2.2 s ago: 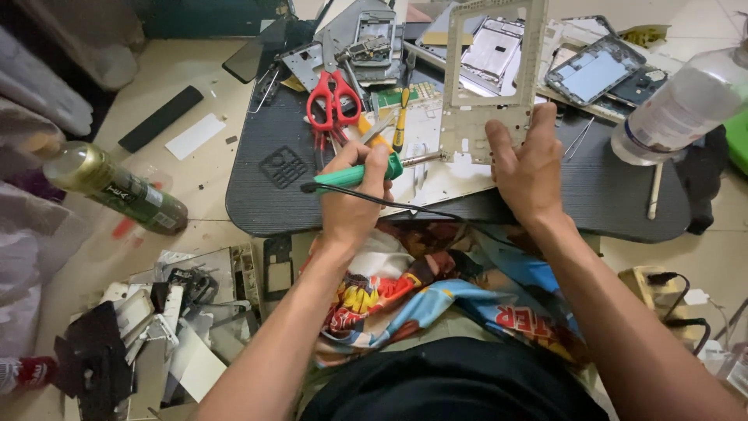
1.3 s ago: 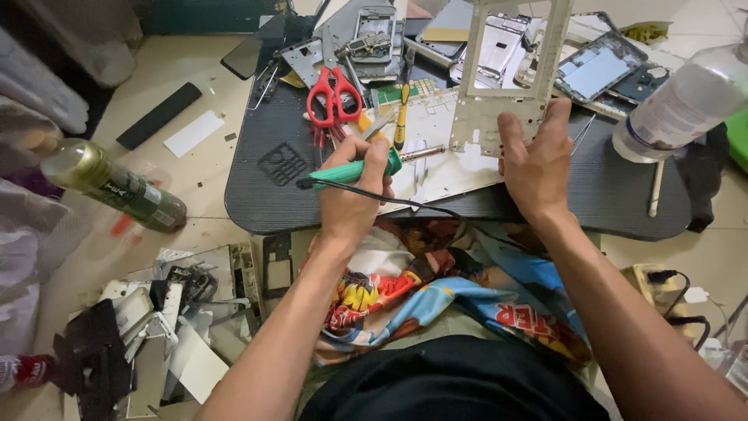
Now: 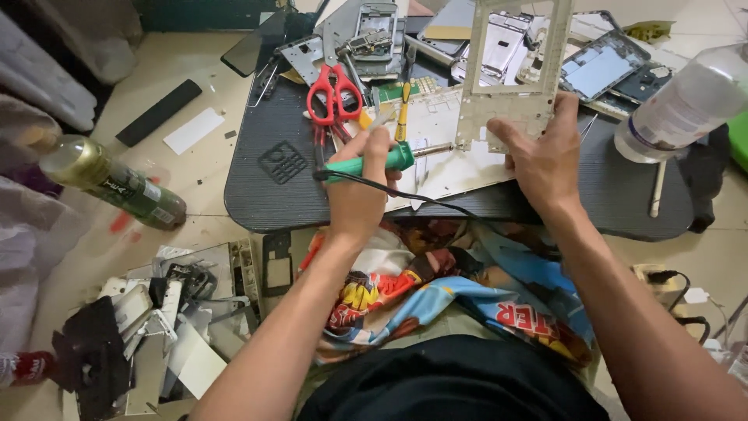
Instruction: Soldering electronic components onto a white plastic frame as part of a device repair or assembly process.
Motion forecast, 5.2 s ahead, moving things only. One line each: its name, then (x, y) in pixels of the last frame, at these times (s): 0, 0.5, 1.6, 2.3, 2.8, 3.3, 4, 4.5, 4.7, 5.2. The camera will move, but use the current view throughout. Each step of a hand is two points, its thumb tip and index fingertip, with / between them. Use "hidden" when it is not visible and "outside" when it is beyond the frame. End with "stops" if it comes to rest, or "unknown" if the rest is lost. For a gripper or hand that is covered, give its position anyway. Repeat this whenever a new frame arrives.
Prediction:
green soldering iron: (395, 158) (396, 157) (397, 159) (411, 163) (414, 164) (424, 168) (402, 153) (416, 164) (423, 172) (431, 186)
white plastic phone frame: (512, 72) (511, 73) (503, 79) (483, 81) (481, 75) stops
left hand: (382, 127)/(396, 148) (397, 132)/(401, 158) (387, 140)/(397, 155) (406, 135)/(411, 165) (412, 138)/(413, 165) (425, 149)/(418, 172) (394, 129)/(401, 160) (412, 138)/(412, 166) (418, 150)/(417, 177) (438, 164)/(431, 188)
right hand: (495, 120)/(535, 107) (500, 118)/(518, 102) (497, 123)/(567, 61) (503, 126)/(505, 141) (505, 124)/(509, 131) stops

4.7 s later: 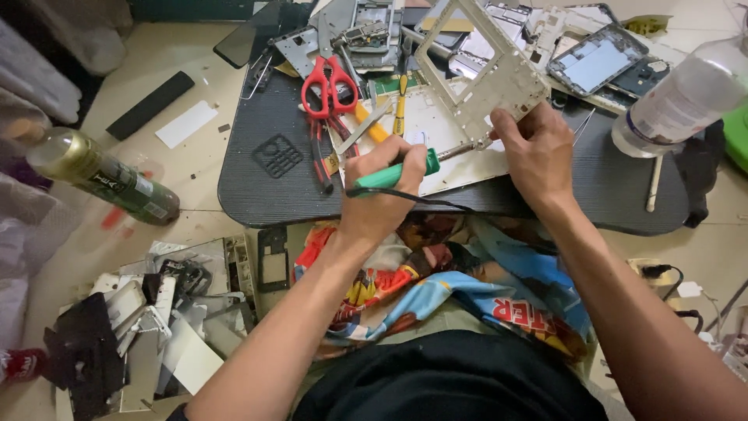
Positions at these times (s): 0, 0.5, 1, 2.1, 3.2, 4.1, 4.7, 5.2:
green soldering iron: (422, 165) (430, 179) (434, 177) (437, 184) (442, 191) (439, 188) (438, 189) (443, 196)
left hand: (417, 142)/(416, 170) (437, 157)/(430, 182) (439, 157)/(429, 182) (438, 166)/(434, 186) (448, 175)/(442, 189) (443, 170)/(441, 187) (441, 173)/(440, 189) (447, 183)/(442, 193)

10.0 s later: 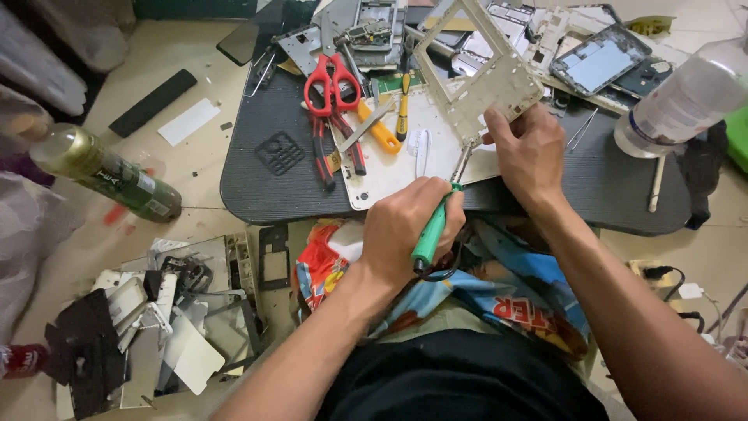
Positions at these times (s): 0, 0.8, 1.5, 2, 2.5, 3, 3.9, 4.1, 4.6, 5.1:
green soldering iron: (450, 196) (450, 193) (448, 193) (447, 190) (425, 178) (387, 164) (373, 156) (369, 153) (360, 139) (357, 141)
white plastic phone frame: (477, 64) (481, 64) (480, 64) (479, 64) (481, 69) (509, 86) (517, 134) (525, 128) stops
thin metal pry blade: (422, 157) (422, 157) (422, 157) (422, 157) (422, 157) (422, 157) (422, 157) (422, 157) (427, 177) (454, 140)
left hand: (458, 186)/(448, 194) (457, 185)/(449, 189) (454, 183)/(447, 188) (453, 180)/(447, 185) (428, 163)/(428, 178) (371, 148)/(385, 158) (361, 137)/(374, 153) (359, 132)/(367, 157) (345, 121)/(356, 145) (341, 120)/(354, 144)
right hand: (492, 113)/(498, 126) (495, 112)/(495, 133) (496, 112)/(499, 126) (494, 112)/(495, 131) (493, 114)/(521, 101) (529, 117)/(522, 121) (479, 166)/(471, 104) (469, 167)/(472, 118) (446, 178)/(412, 171) (447, 156)/(459, 150)

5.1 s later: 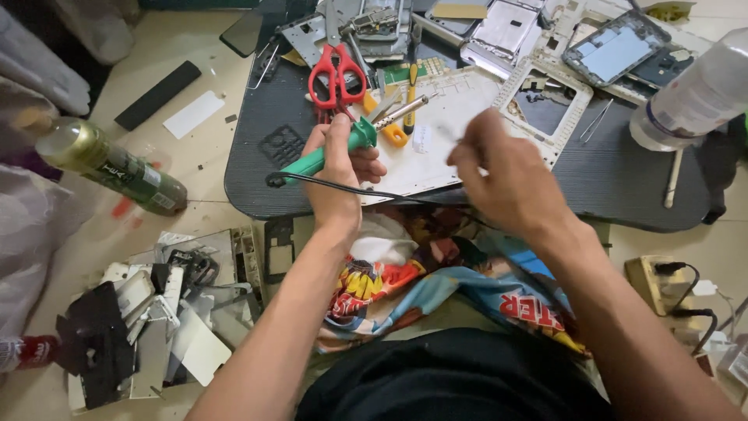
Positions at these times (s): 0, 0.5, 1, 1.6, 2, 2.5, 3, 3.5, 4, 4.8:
green soldering iron: (358, 136) (381, 151) (385, 155) (379, 149) (382, 154) (386, 153) (381, 150) (383, 151) (386, 150) (405, 166)
thin metal pry blade: (453, 138) (496, 145) (488, 147) (484, 151) (481, 154) (483, 146) (499, 113) hidden hidden hidden
left hand: (341, 114)/(355, 138) (369, 127)/(383, 147) (372, 132)/(385, 154) (367, 128)/(380, 146) (371, 132)/(385, 151) (375, 134)/(384, 155) (367, 129)/(382, 147) (371, 129)/(380, 157) (377, 127)/(384, 155) (395, 148)/(397, 175)
right hand: (451, 150)/(463, 144) (502, 150)/(509, 147) (496, 148)/(498, 146) (497, 155)/(506, 149) (489, 155)/(503, 152) (498, 146)/(499, 156) (511, 117)/(522, 129) (468, 145)/(512, 148) (468, 142)/(505, 151) (469, 145)/(506, 152)

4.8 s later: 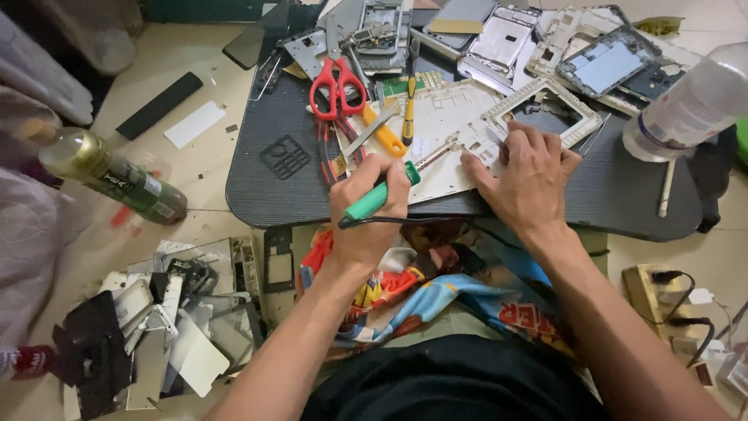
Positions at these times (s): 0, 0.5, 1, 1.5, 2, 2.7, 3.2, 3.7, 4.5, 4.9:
green soldering iron: (403, 178) (410, 177) (409, 178) (411, 177) (402, 171) (394, 171) stops
left hand: (394, 160)/(396, 187) (405, 159)/(405, 184) (405, 162)/(404, 186) (409, 161)/(405, 185) (394, 156)/(397, 178) (394, 151)/(397, 176) (391, 156)/(398, 177) (390, 155)/(397, 178) (389, 153)/(395, 178) (385, 149)/(392, 174)
right hand: (465, 156)/(501, 162) (471, 155)/(504, 162) (470, 155)/(503, 161) (469, 154)/(504, 161) (468, 154)/(505, 160) (471, 147)/(504, 155) (475, 145)/(488, 153) (473, 147)/(482, 161) (469, 146)/(477, 160) (475, 144)/(485, 155)

